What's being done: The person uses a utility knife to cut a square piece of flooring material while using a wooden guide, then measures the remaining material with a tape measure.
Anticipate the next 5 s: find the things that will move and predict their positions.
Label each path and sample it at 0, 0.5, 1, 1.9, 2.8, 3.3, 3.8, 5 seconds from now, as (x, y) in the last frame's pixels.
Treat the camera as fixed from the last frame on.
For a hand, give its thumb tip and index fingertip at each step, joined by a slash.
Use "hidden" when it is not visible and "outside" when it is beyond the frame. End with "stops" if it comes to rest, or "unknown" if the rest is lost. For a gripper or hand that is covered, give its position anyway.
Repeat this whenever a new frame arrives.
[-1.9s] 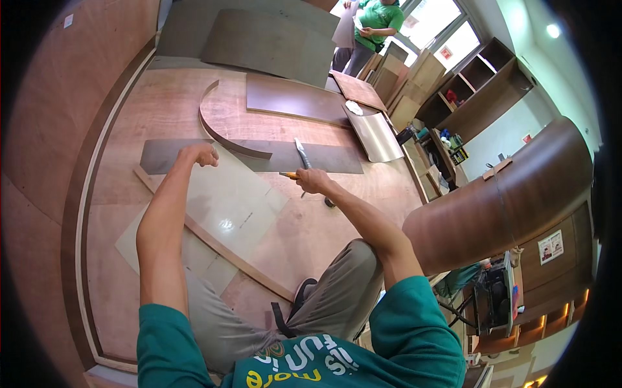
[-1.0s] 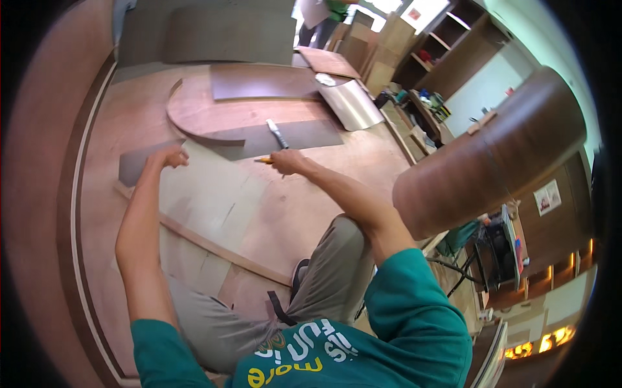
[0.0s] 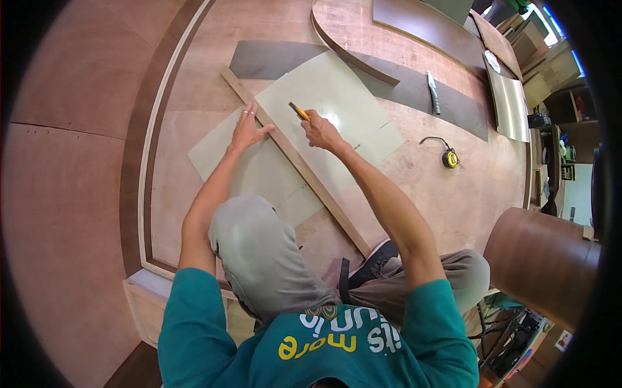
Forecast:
yellow utility knife: (302, 114) (270, 106) (263, 106) (258, 106) (276, 127) (293, 147) (311, 184) (497, 121)
left hand: (271, 127)/(253, 104) (277, 144)/(254, 111) (277, 143)/(254, 110) (278, 144)/(258, 112) (276, 144)/(257, 113) (277, 141)/(256, 111) (272, 141)/(256, 112) (266, 141)/(254, 113)
right hand: (302, 127)/(303, 116) (274, 113)/(276, 104) (266, 113)/(268, 105) (257, 112)/(264, 107) (278, 137)/(281, 126) (302, 153)/(300, 145) (329, 197)/(323, 179) (486, 118)/(482, 125)

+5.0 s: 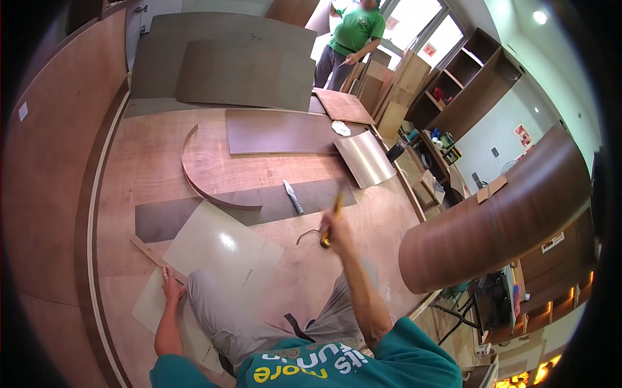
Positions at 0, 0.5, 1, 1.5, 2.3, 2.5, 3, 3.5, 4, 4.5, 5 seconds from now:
yellow utility knife: (336, 208) (445, 154) (411, 160) (283, 278) (355, 249) (372, 251) (367, 253) (368, 253) (367, 249) (406, 237) (478, 223)
left hand: (184, 286)/(167, 266) (187, 283)/(167, 264) (185, 286)/(166, 267) (188, 283)/(167, 265) (178, 275)/(164, 264) (183, 287)/(163, 268) (182, 283)/(164, 264) (176, 275)/(168, 264) (180, 271)/(166, 264) (174, 267)/(163, 262) (175, 269)/(163, 261)
right hand: (326, 212)/(326, 217) (445, 140)/(443, 138) (416, 141)/(411, 146) (276, 273)/(273, 278) (350, 251)/(345, 250) (369, 249)/(366, 253) (368, 245)/(365, 248) (369, 246)/(366, 248) (363, 245)/(361, 247) (403, 232)/(402, 232) (485, 211)/(482, 208)

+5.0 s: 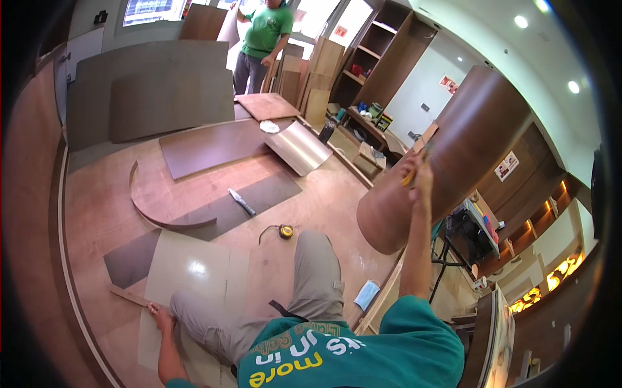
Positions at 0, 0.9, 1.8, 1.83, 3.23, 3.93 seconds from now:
yellow utility knife: (415, 169) (454, 193) (524, 51) (523, 47) (160, 295) (155, 299)
left hand: (161, 306)/(148, 303) (164, 308)/(149, 302) (169, 313)/(152, 304) (170, 313)/(153, 304) (182, 315)/(152, 303) unknown
right hand: (418, 157)/(415, 155) (460, 185)/(456, 181) (519, 41)/(515, 38) (517, 39)/(513, 36) (162, 295)/(169, 298) (157, 300)/(163, 302)

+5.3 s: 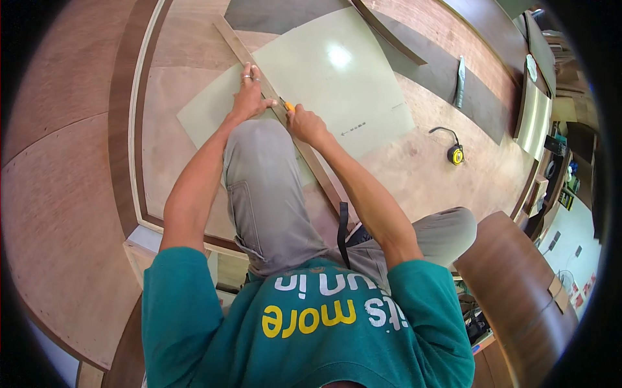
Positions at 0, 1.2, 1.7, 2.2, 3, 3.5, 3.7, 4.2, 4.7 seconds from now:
yellow utility knife: (289, 107) (331, 181) (337, 185) (277, 69) (260, 61) (271, 82) (280, 92) (303, 130) (318, 158)
right hand: (289, 113)/(299, 115) (331, 188)/(337, 186) (337, 186)/(344, 186) (277, 77)/(288, 81) (255, 72)/(267, 72) (270, 87)/(281, 87) (278, 98)/(290, 100) (302, 136)/(312, 138) (319, 166)/(327, 168)

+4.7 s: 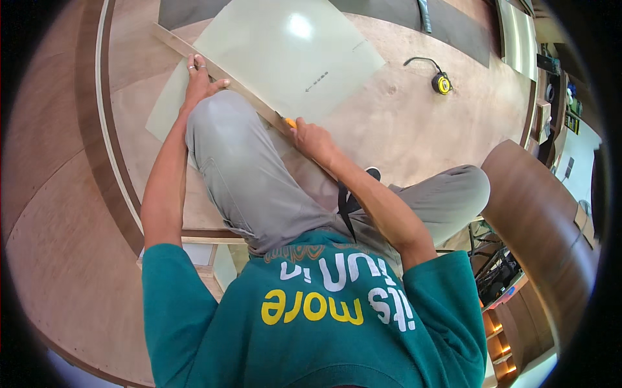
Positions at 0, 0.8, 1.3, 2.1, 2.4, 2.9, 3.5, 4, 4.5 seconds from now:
yellow utility knife: (290, 122) (330, 150) (559, 190) (398, 167) stops
left hand: (226, 80)/(196, 56) (224, 79)/(197, 53) (225, 76)/(197, 52) (255, 21)/outside (328, 6)/outside (260, 24)/(256, 0) (237, 23)/(230, 2) (243, 21)/outside (246, 19)/outside
right hand: (292, 130)/(303, 129) (331, 151)/(340, 149) (565, 158)/(549, 153) (424, 136)/(423, 127) (397, 379)/outside outside (403, 107)/(381, 70) (394, 103)/(379, 74) (385, 113)/(373, 82)

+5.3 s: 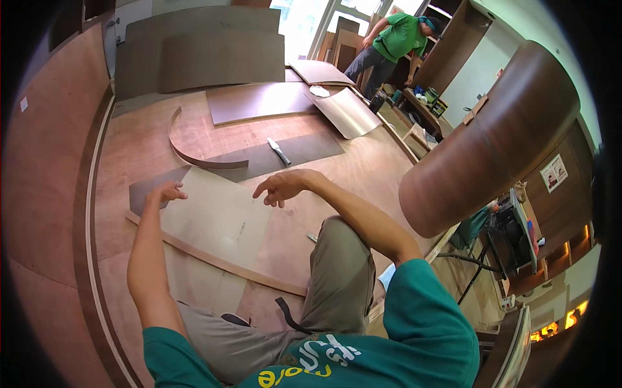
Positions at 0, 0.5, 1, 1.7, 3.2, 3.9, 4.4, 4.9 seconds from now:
yellow utility knife: (313, 239) (313, 239) (313, 239) hidden (322, 246) (210, 191) (173, 173) (182, 160)
long straight wooden strip: (206, 257) (206, 257) (214, 261) (274, 217) (345, 188) stops
left hand: (186, 198)/(181, 185) (186, 198)/(182, 186) (178, 205)/(172, 194) (156, 182)/(154, 176) (154, 226)/(153, 230) (156, 213)/(155, 211) (173, 215)/(174, 211) (172, 207)/(170, 205)
right hand: (268, 203)/(257, 197) (296, 226)/(289, 220) (282, 290)/(275, 277) (327, 248)/(329, 234) (333, 258)/(335, 248) (219, 203)/(216, 198) (187, 180)/(184, 172) (193, 172)/(191, 165)

